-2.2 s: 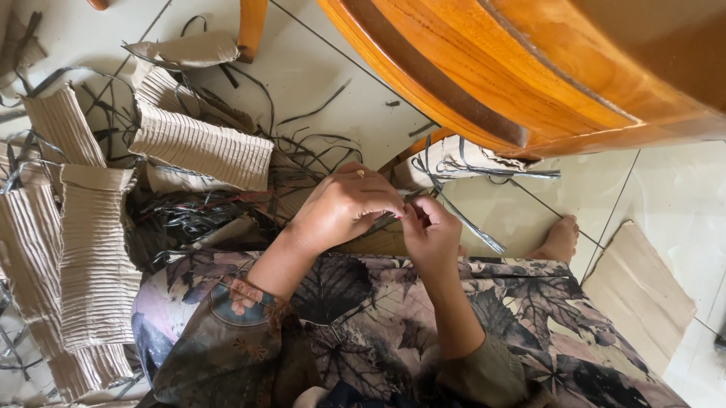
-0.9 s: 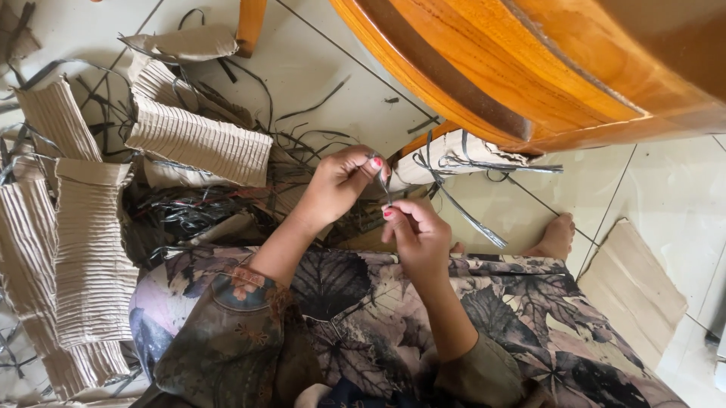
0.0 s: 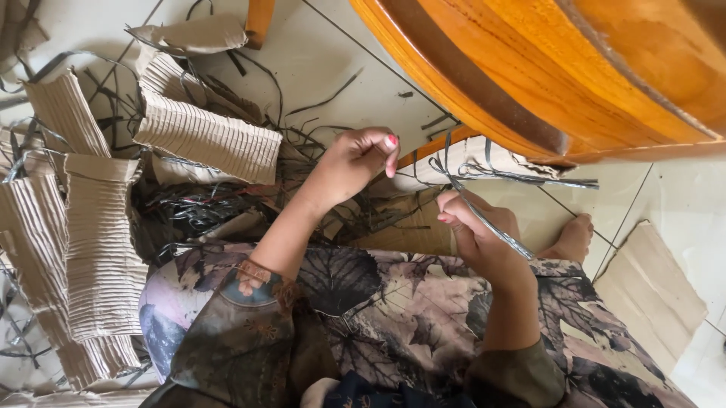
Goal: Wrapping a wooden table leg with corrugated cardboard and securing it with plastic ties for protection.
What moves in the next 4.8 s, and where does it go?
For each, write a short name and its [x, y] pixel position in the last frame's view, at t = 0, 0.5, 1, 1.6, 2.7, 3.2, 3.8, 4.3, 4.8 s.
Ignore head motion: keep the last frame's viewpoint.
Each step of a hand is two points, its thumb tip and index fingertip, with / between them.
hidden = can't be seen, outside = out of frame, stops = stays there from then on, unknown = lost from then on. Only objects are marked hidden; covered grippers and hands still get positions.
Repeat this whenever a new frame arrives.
black plastic tie: [417, 181] [421, 186] [421, 184] [412, 198] [415, 178] [420, 173] [415, 178] [420, 180] [410, 173]
left hand: [395, 135]/[392, 169] [414, 184]/[415, 192] [408, 182]/[412, 192] [411, 205]/[418, 191] [406, 184]/[411, 146] [405, 179]/[388, 126] [397, 191]/[386, 134] [369, 161]/[374, 129] [328, 173]/[343, 171]
right hand: [440, 207]/[446, 225] [439, 200]/[447, 219] [433, 205]/[442, 226] [402, 218]/[411, 237] [418, 186]/[412, 190] [417, 180]/[412, 182] [406, 188]/[405, 188] [423, 204]/[427, 199] [402, 242]/[397, 232]

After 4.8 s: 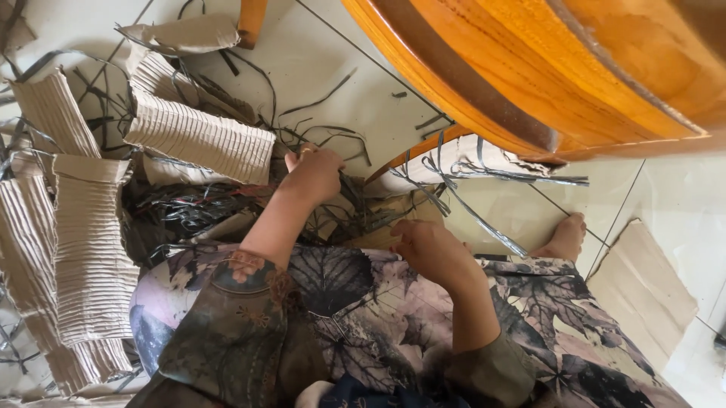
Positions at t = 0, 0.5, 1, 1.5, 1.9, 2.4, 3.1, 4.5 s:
black plastic tie: [344, 187] [382, 163] [360, 192] [495, 168] [381, 164] [389, 183] [389, 187] [383, 189]
left hand: [327, 176]/[341, 173] [355, 191]/[365, 178] [333, 168]/[329, 151] [336, 134]/[340, 110] [376, 155]/[379, 117] [364, 193]/[360, 190] [382, 189]/[394, 200] [361, 169]/[365, 190]
right hand: [400, 245]/[396, 234] [355, 229]/[359, 187] [390, 217]/[379, 224] [503, 183]/[503, 181] [451, 158]/[448, 161] [406, 184]/[406, 182] [391, 192]/[391, 186] [400, 188]/[378, 206]

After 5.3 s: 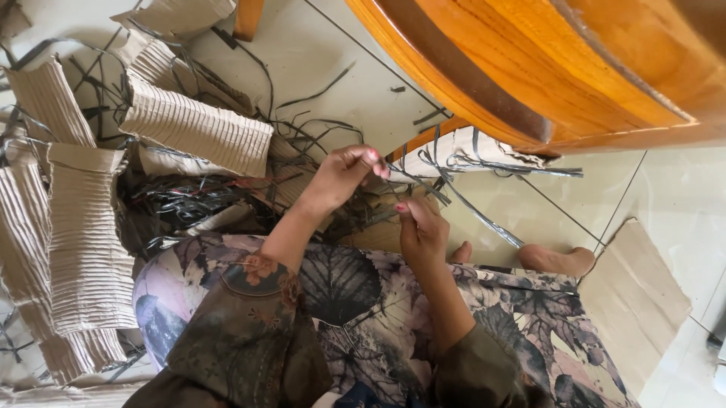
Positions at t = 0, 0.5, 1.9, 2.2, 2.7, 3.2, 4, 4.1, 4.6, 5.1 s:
black plastic tie: [388, 190] [386, 184] [378, 172] [384, 173] [385, 172] [381, 173] [382, 187] [380, 187] [382, 182] [383, 178]
left hand: [381, 147]/[386, 171] [385, 185]/[385, 188] [368, 189]/[356, 131] [375, 183]/[347, 139] [382, 185]/[364, 164] [378, 188]/[365, 156] [373, 192]/[370, 184] [372, 187]/[378, 183] [382, 184]/[377, 181] [384, 185]/[379, 177]
right hand: [399, 201]/[396, 212] [390, 190]/[388, 187] [391, 184]/[381, 179] [389, 187]/[385, 186] [386, 190]/[388, 186] [388, 187]/[388, 183] [395, 189]/[397, 195] [393, 191]/[392, 197] [391, 192]/[379, 193] [382, 188]/[388, 189]

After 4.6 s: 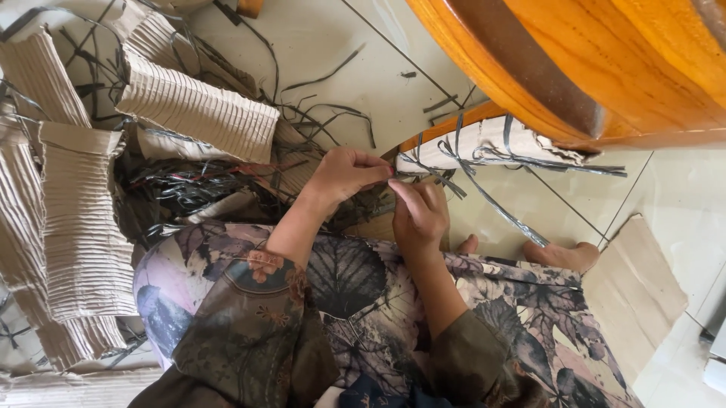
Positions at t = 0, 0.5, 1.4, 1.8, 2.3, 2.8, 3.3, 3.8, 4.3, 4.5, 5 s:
black plastic tie: [397, 171] [398, 167] [389, 163] [394, 166] [393, 168] [402, 172] [451, 175] stops
black plastic tie: hidden hidden hidden hidden hidden hidden hidden hidden [435, 199] [440, 201] [406, 215]
left hand: [391, 172]/[385, 168] [392, 173]/[387, 164] [387, 181]/[384, 145] [391, 183]/[380, 130] [386, 176]/[378, 133] [382, 164]/[374, 137] [393, 186]/[392, 152] [425, 191]/[416, 166] [422, 172]/[409, 171] [421, 210]/[415, 193] [373, 183]/[381, 190]
right hand: [402, 181]/[389, 181] [392, 177]/[398, 177] [397, 176]/[390, 173] [401, 182]/[396, 179] [399, 183]/[400, 176] [418, 183]/[425, 179] [399, 211]/[401, 203] [400, 212]/[401, 210] [418, 202]/[420, 208] [437, 194]/[427, 195] [439, 211]/[429, 198]

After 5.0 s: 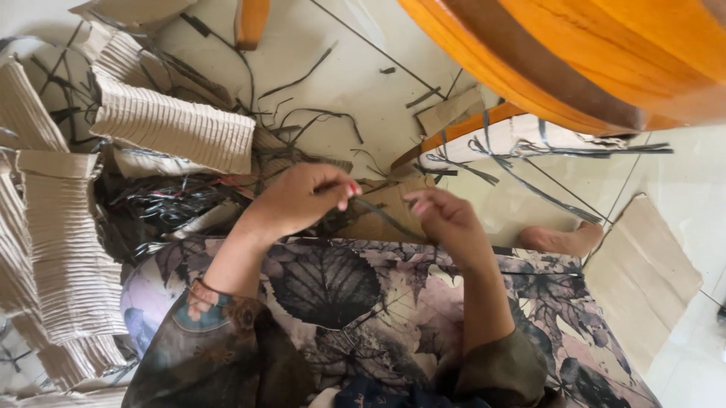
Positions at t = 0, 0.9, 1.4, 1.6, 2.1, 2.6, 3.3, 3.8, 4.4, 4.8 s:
black plastic tie: [383, 215] [360, 194] [404, 180] [403, 182] [411, 195] [411, 191] [442, 206] [394, 180] [407, 165] [414, 181]
left hand: [345, 187]/[357, 194] [339, 153]/[358, 126] [228, 104]/[219, 68] [276, 117]/[252, 80] [402, 210]/[395, 192] [405, 195]/[409, 196] [374, 167]/[375, 168] [374, 163]/[379, 157] [395, 178]/[405, 146] [390, 167]/[384, 165]
right hand: [418, 208]/[407, 196] [356, 235]/[379, 170] [440, 189]/[421, 180] [440, 189]/[417, 182] [423, 189]/[404, 181] [390, 208]/[400, 168] [510, 196]/[513, 199] [536, 165]/[530, 164] [452, 161]/[450, 169] [447, 184]/[446, 188]

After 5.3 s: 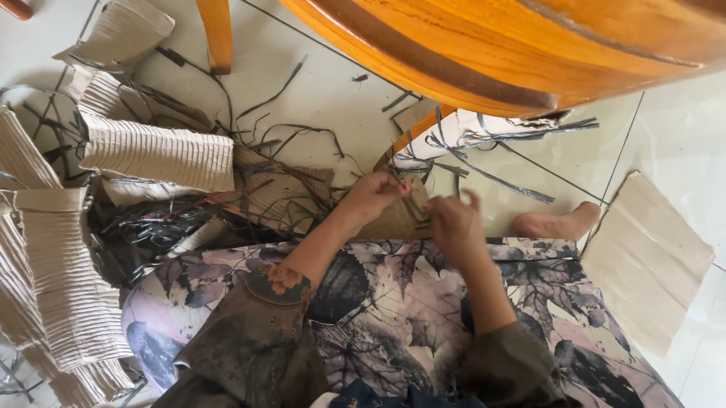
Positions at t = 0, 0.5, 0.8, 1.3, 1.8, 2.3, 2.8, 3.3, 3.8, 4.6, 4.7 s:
black plastic tie: [413, 198] [425, 180] [396, 190] [383, 188] [385, 192] [382, 194] [380, 193] [387, 190] [389, 184] [384, 190] [382, 190]
left hand: [404, 188]/[403, 192] [405, 184]/[401, 187] [396, 199]/[395, 201] [383, 206]/[379, 208] [376, 191]/[377, 194] [374, 194]/[391, 188] [376, 193]/[388, 194] [382, 193]/[385, 190] [385, 183]/[382, 176] [379, 197]/[385, 204] [374, 198]/[381, 205]
right hand: [430, 207]/[426, 213] [456, 204]/[458, 206] [419, 194]/[420, 183] [392, 192]/[388, 197] [386, 198]/[383, 203] [382, 202]/[376, 207] [383, 200]/[380, 197] [386, 197]/[393, 198] [386, 192]/[383, 194] [389, 200]/[388, 199] [386, 199]/[386, 198]

